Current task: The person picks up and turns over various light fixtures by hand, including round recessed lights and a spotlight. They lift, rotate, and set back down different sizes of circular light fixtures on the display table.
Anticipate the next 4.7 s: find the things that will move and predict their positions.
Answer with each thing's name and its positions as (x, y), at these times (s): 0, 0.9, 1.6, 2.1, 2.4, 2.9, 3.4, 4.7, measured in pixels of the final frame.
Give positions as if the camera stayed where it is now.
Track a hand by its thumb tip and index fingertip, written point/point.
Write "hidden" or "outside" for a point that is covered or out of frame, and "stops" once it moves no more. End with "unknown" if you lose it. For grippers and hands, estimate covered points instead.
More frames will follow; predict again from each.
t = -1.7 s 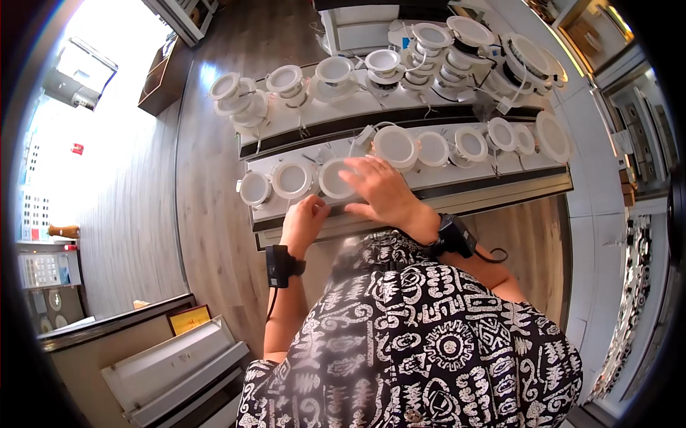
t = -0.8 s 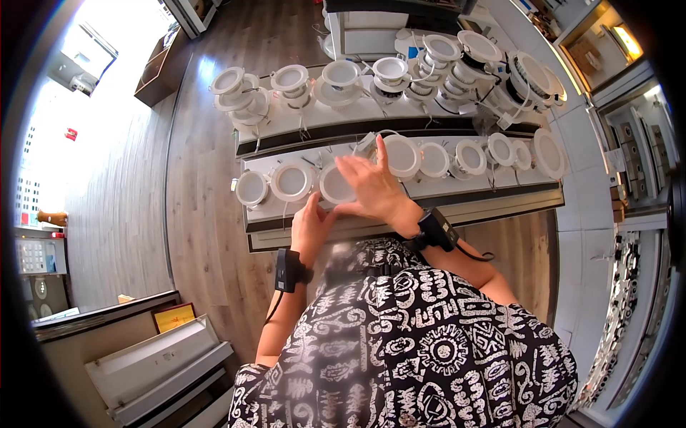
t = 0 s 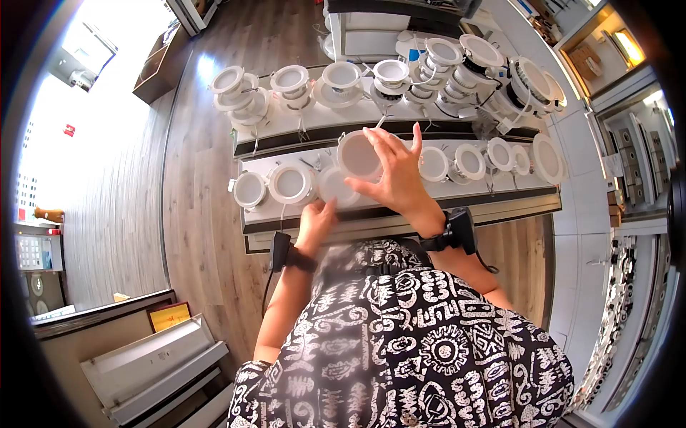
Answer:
white recessed downlight with deep body: (360, 154) hidden hidden (390, 145) (380, 148) (365, 152) (340, 183) (322, 190)
white round flat-faced downlight: (290, 182) (297, 171) (339, 180) (345, 191) (337, 185) (335, 186) hidden hidden
left hand: (334, 198)/(333, 213) (293, 190)/(301, 204) (334, 198)/(335, 213) (340, 203)/(343, 215) (331, 197)/(332, 210) (329, 200)/(333, 209) (307, 216)/(312, 222) (269, 206)/(277, 210)

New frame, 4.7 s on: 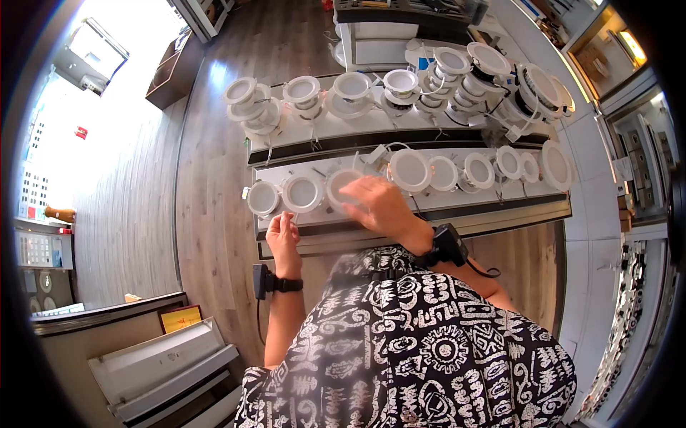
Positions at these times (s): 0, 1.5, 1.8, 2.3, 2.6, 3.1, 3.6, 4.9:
white wide-rimmed downlight with wire: (302, 193) (311, 208) (324, 177) (335, 172) (332, 173) (324, 179) (301, 187) (293, 201)
small thin white round panel light: hidden hidden (297, 198) (297, 198) (297, 198) (295, 223) (297, 211) hidden
left hand: (285, 212)/(292, 216) (291, 229)/(301, 238) (290, 217)/(294, 220) (305, 208)/(309, 215) (302, 210)/(304, 215) (294, 231)/(297, 237) (301, 216)/(305, 222) (252, 209)/(256, 216)
right hand: (348, 207)/(345, 190) (326, 211)/(326, 191) (337, 186)/(330, 179) (347, 184)/(341, 176) (345, 185)/(340, 176) (338, 189)/(334, 183) (316, 193)/(312, 189) (302, 213)/(325, 185)

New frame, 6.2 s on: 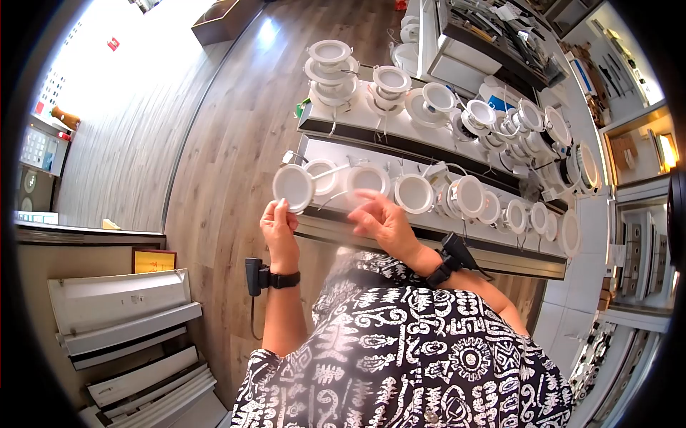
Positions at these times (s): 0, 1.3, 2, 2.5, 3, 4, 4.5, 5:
small white round downlight with white wire: (293, 187) (369, 183) (372, 183) (376, 182) (380, 174) (369, 180) (352, 194) (304, 161)
small white downlight with attached driver: (322, 177) (322, 177) (322, 175) (308, 176) (253, 188) (317, 175) stops
left hand: (283, 200)/(285, 212) (302, 183)/(300, 187) (331, 192)/(305, 163) (326, 191)/(294, 159) (278, 196)/(228, 182) (313, 192)/(302, 174) (335, 201)/(337, 209) (294, 174)/(297, 179)
right hand: (360, 214)/(356, 198) (390, 193)/(390, 201) (395, 194)/(391, 199) (399, 194)/(394, 199) (401, 190)/(404, 202) (393, 193)/(391, 199) (371, 204)/(370, 195) (382, 219)/(383, 192)

